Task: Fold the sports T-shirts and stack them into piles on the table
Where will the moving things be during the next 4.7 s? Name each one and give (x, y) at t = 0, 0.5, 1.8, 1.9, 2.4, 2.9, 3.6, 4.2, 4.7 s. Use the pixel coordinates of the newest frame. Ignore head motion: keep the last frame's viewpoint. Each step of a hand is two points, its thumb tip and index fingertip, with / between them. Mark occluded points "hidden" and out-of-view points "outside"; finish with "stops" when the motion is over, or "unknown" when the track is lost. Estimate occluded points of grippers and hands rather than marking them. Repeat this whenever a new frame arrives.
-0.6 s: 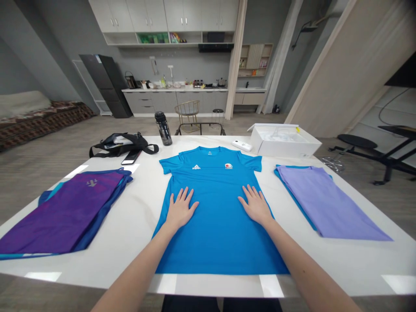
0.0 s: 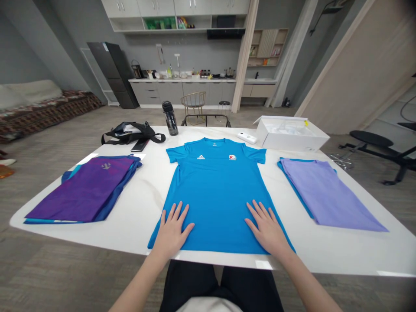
blue sports T-shirt: (218, 185) (218, 185) (218, 185) (218, 185) (218, 185) (217, 185) (220, 179) (216, 180) (209, 181)
left hand: (191, 224)/(189, 205) (215, 226)/(213, 207) (205, 148)/(203, 145) (206, 147)/(202, 143) (205, 147)/(202, 143) (220, 156)/(219, 148) (253, 139)/(257, 145) (231, 140)/(232, 141) (215, 144)/(216, 146)
right hand: (246, 221)/(247, 204) (238, 232)/(237, 213) (224, 146)/(227, 145) (223, 146)/(226, 144) (227, 146)/(232, 143) (256, 150)/(258, 146) (250, 143)/(252, 145) (236, 148)/(231, 145) (234, 142)/(234, 143)

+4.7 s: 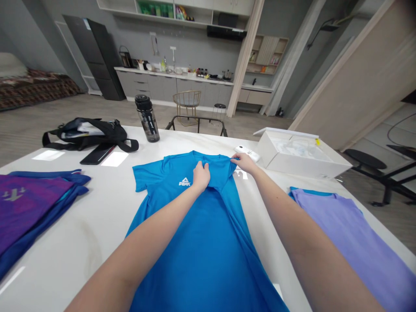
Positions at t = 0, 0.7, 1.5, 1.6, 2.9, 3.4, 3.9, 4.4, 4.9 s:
blue sports T-shirt: (194, 221) (190, 218) (190, 219) (192, 221) (180, 286) (173, 309) (177, 277) (176, 271) (177, 270)
left hand: (206, 163)/(207, 164) (197, 162)/(198, 163) (193, 168)/(193, 160) (204, 175)/(209, 168) (234, 258)/(228, 235) (228, 295)/(241, 309) outside outside outside
right hand: (231, 160)/(231, 161) (226, 155)/(227, 157) (222, 160)/(225, 157) (221, 170)/(223, 165) outside outside outside outside outside

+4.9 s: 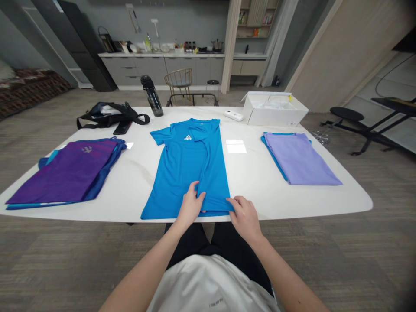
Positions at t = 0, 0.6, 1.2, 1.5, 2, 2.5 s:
blue sports T-shirt: (190, 165) (189, 164) (196, 158) (195, 160) (196, 156) (198, 156)
left hand: (206, 192)/(200, 181) (199, 194)/(196, 185) (196, 127)/(188, 125) (193, 122)/(193, 122) (197, 122)/(195, 117) (208, 130)/(207, 126)
right hand: (233, 209)/(226, 199) (225, 207)/(226, 208) (207, 160)/(204, 156) (206, 161)/(199, 155) (202, 165)/(199, 155) (202, 165)/(199, 155)

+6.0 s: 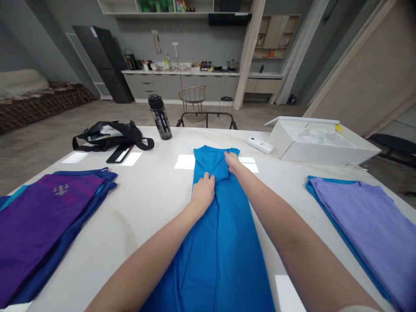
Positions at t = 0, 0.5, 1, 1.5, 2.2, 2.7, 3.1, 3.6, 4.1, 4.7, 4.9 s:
blue sports T-shirt: (216, 212) (216, 223) (215, 239) (212, 237) (222, 239) (226, 251) (226, 243) (224, 239) (224, 237) stops
left hand: (210, 183)/(212, 181) (208, 196)/(210, 191) (193, 226)/(195, 212) (157, 272)/(155, 255) outside outside outside outside outside outside outside

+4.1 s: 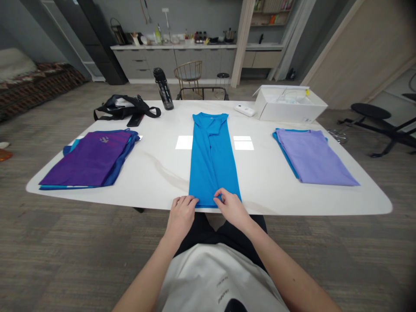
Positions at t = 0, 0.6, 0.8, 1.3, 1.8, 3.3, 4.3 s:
left hand: (193, 205)/(199, 201) (195, 206)/(202, 202) (205, 186)/(212, 180) (218, 182)/(218, 169) (213, 191)/(212, 175) (210, 188)/(215, 188) (214, 137)/(210, 142)
right hand: (215, 198)/(215, 199) (216, 205)/(215, 205) (216, 206)/(215, 206) (217, 179)/(217, 182) (213, 195)/(206, 182) (224, 188)/(218, 188) (216, 139)/(214, 140)

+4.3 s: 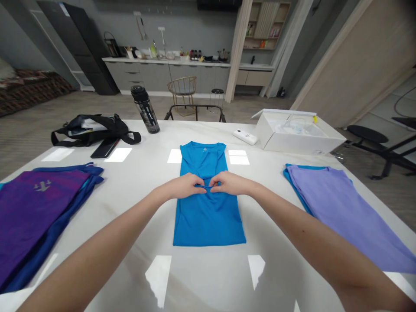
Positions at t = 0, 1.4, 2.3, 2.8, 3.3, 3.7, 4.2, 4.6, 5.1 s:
blue sports T-shirt: (207, 198) (206, 175) (206, 173) (206, 173) (206, 173) (206, 173) (206, 170) (211, 189) hidden
left hand: (209, 191)/(203, 194) (201, 150)/(199, 147) (200, 147)/(202, 142) (204, 157)/(201, 151) (199, 146)/(196, 141) (198, 144)/(190, 143) (197, 145)/(194, 143) (198, 178)/(197, 175) unknown
right hand: (211, 192)/(209, 190) (208, 148)/(209, 146) (211, 147)/(211, 143) (208, 155)/(210, 149) (210, 147)/(213, 143) (211, 146)/(219, 144) (218, 148)/(217, 146) (235, 182)/(228, 181) outside

